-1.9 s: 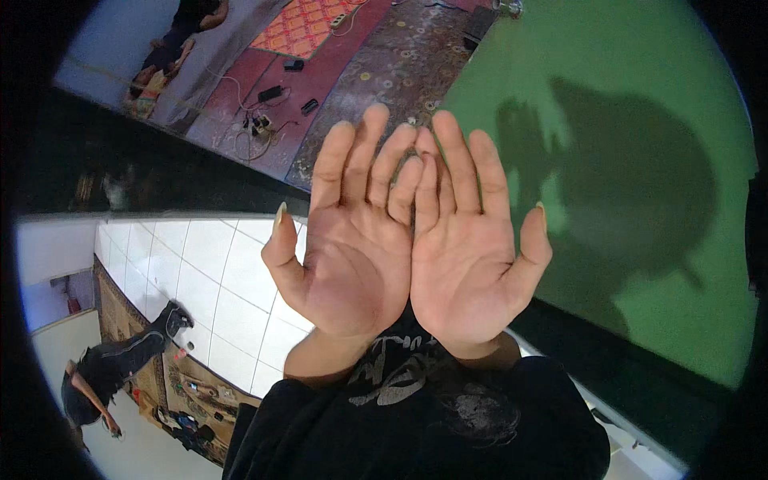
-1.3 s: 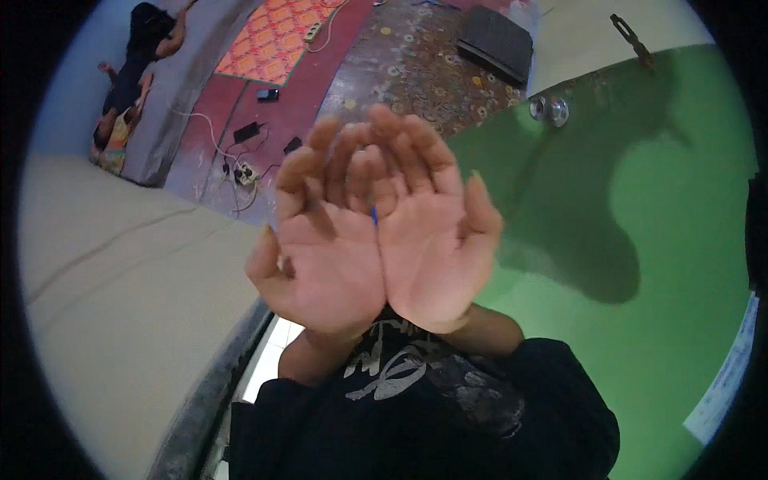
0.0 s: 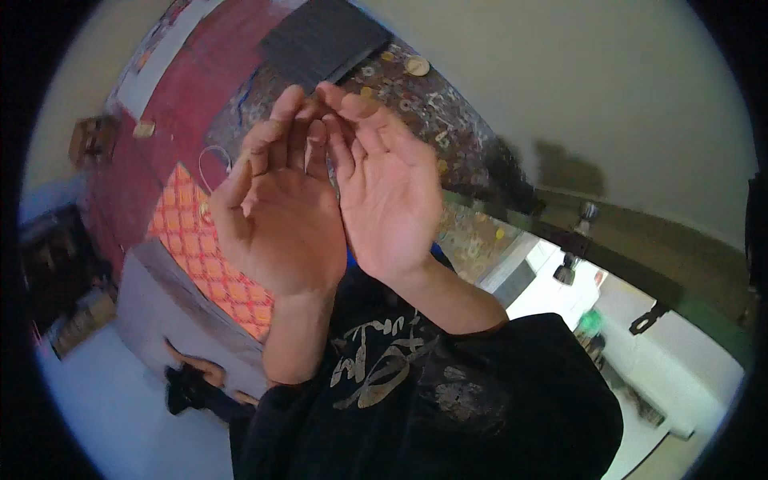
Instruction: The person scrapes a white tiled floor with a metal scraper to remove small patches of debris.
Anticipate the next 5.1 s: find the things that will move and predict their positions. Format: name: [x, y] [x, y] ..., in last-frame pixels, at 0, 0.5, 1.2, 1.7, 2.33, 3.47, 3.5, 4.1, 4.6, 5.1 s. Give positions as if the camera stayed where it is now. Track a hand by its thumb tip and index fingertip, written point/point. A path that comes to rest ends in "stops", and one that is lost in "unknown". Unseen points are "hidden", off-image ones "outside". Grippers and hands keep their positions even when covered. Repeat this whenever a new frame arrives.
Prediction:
metal scraper with green handle: hidden hidden [441, 142] [426, 147] [381, 170] [337, 175] [340, 189] [377, 226] [399, 172] [398, 134]
left hand: [221, 171]/[266, 108] [337, 53]/[357, 55] [365, 94]/[376, 104] [374, 119]/[375, 126] [358, 167]/[354, 169] [345, 164]/[336, 168] [351, 169]/[341, 172] [372, 181]/[359, 180] [390, 135]/[387, 137] [397, 104]/[382, 107]
right hand: [414, 124]/[353, 89] [390, 84]/[385, 83] [425, 148]/[435, 143] [419, 146]/[425, 146] [377, 174]/[378, 177] [326, 209]/[334, 206] [329, 216]/[340, 211] [380, 257]/[392, 236] [403, 205]/[415, 189] [400, 152]/[413, 143]

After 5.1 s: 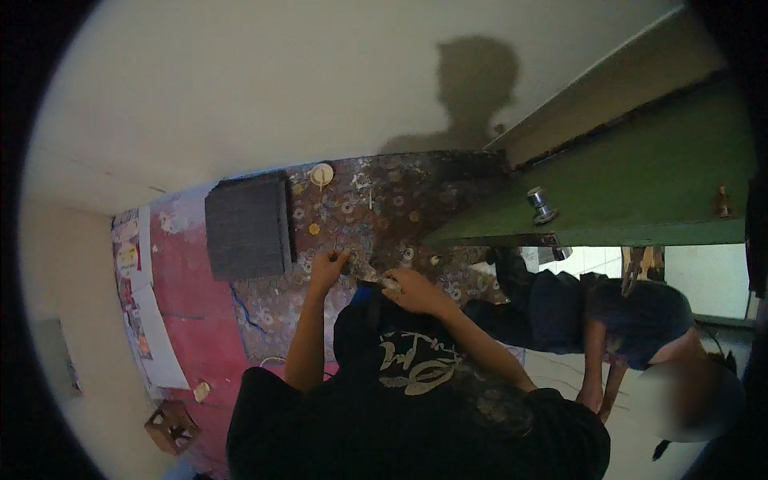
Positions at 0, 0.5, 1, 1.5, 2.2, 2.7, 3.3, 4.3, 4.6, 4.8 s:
metal scraper with green handle: [373, 277] [398, 262] [434, 264] [493, 288] [553, 270] [588, 227] [622, 187] [619, 104] [608, 96] [594, 92]
left hand: [350, 253]/[343, 261] [385, 236]/[379, 236] [411, 255]/[403, 254] [476, 263]/[466, 267] [538, 246]/[532, 251] [572, 208]/[559, 210] [607, 172]/[603, 177] [592, 101]/[592, 112] [574, 100]/[575, 109] [571, 108]/[572, 115]
right hand: [387, 292]/[388, 274] [406, 279]/[411, 267] [444, 282]/[446, 277] [509, 307]/[506, 300] [566, 290]/[565, 277] [605, 239]/[601, 229] [636, 197]/[631, 191] [623, 112]/[619, 109] [614, 102]/[609, 100] [598, 98]/[595, 97]

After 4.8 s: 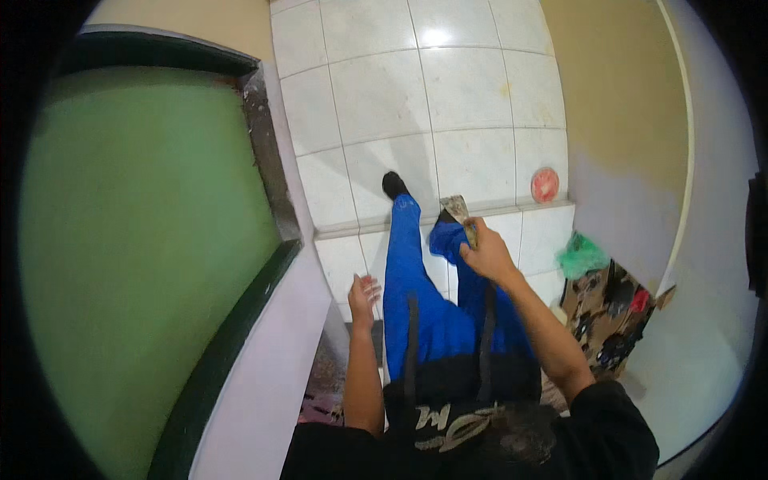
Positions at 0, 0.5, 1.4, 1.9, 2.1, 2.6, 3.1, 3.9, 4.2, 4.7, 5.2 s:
metal scraper with green handle: [463, 218] [409, 149] [384, 135] stops
left hand: [356, 275]/[373, 276] [377, 262]/[378, 265] [389, 245]/[389, 247] [391, 246]/[389, 246] [389, 240]/[387, 241] [396, 178]/[396, 173] [429, 183]/[434, 172] [424, 181]/[431, 173] [426, 179]/[431, 173] [425, 182]/[426, 179] [418, 169]/[418, 166]
right hand: [467, 248]/[473, 224] [418, 163]/[416, 148] [383, 153]/[392, 141] [386, 155]/[391, 141] [387, 150]/[393, 138] [394, 151]/[391, 137] stops

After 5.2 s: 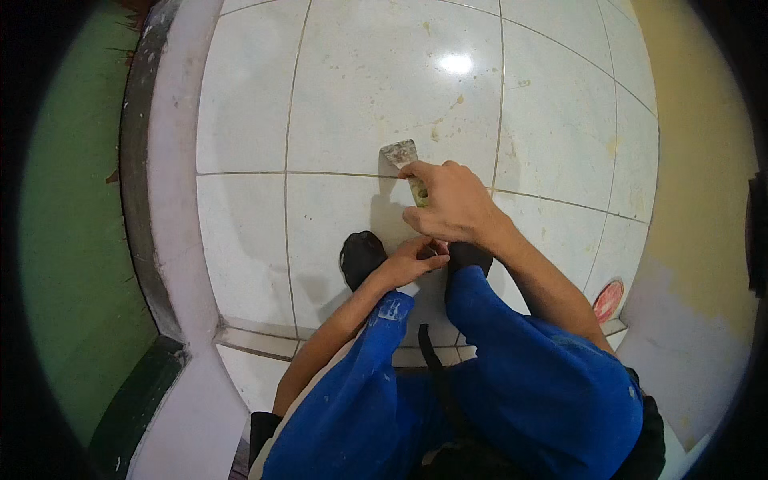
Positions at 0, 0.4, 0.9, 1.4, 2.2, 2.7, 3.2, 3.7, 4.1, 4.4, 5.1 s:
metal scraper with green handle: [409, 168] [409, 159] [414, 162] [409, 181] [386, 166] [390, 190] [384, 199] [353, 183] [352, 201] [350, 208] [348, 190]
right hand: [420, 210]/[416, 172] [421, 202]/[418, 165] [427, 204]/[420, 170] [425, 221]/[415, 184] [404, 219]/[396, 181] [409, 231]/[393, 193] [410, 240]/[390, 202] [381, 233]/[365, 197] [380, 245]/[359, 206] [375, 247]/[361, 212] [374, 232]/[354, 196]

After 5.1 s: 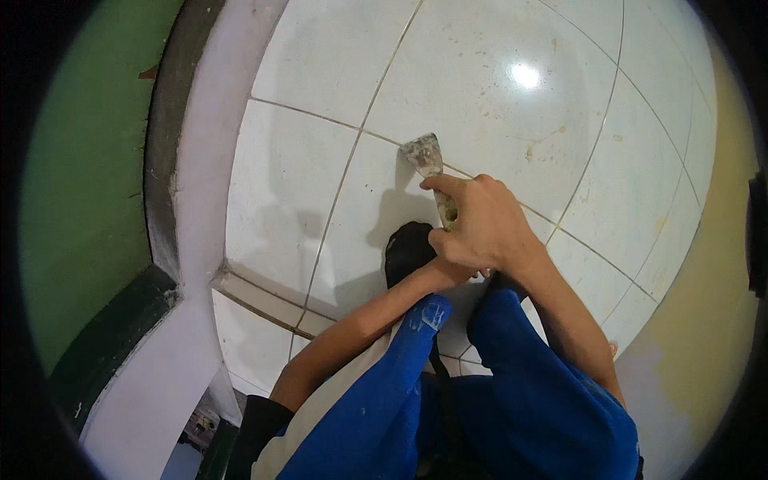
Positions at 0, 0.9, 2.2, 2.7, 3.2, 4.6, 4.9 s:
metal scraper with green handle: [433, 175] [431, 155] [475, 220] [469, 223] [461, 226] [488, 217] [478, 194]
left hand: [494, 264]/[496, 264] [489, 251]/[489, 257] [488, 250]/[484, 258] [479, 270]/[473, 263] [444, 239]/[443, 212] [467, 210]/[476, 192] [458, 196]/[467, 179]
right hand: [449, 231]/[435, 184] [454, 212]/[438, 167] [496, 251]/[501, 234] [485, 249]/[489, 233] [482, 253]/[486, 238] [496, 272]/[505, 249] [489, 250]/[497, 227]

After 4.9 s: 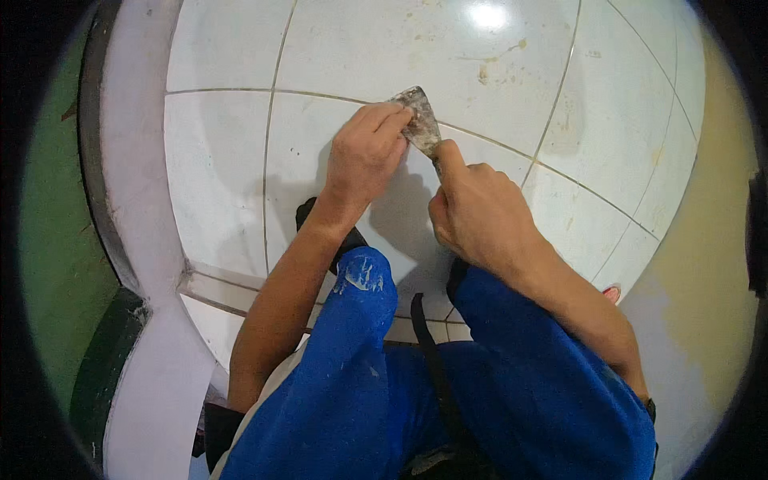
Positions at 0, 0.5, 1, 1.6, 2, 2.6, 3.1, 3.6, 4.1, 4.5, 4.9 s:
metal scraper with green handle: [427, 138] [447, 162] [430, 157] [426, 148] [424, 154] [425, 153] [444, 145] [421, 122] [468, 157] [489, 156] [492, 162]
left hand: [407, 143]/[413, 121] [420, 159]/[430, 139] [407, 165]/[411, 141] [409, 160]/[412, 139] [406, 160]/[408, 141] [403, 161]/[410, 141] [420, 148]/[432, 126] [394, 121]/[404, 99] [434, 146]/[449, 129] [459, 145]/[473, 130] [458, 147]/[474, 131]
right hand: [449, 204]/[456, 174] [463, 217]/[469, 182] [456, 218]/[454, 183] [460, 208]/[456, 167] [455, 213]/[451, 168] [460, 205]/[454, 168] [468, 208]/[468, 162] [441, 179]/[437, 142] [490, 212]/[491, 172] [505, 207]/[508, 173] [512, 199]/[510, 171]

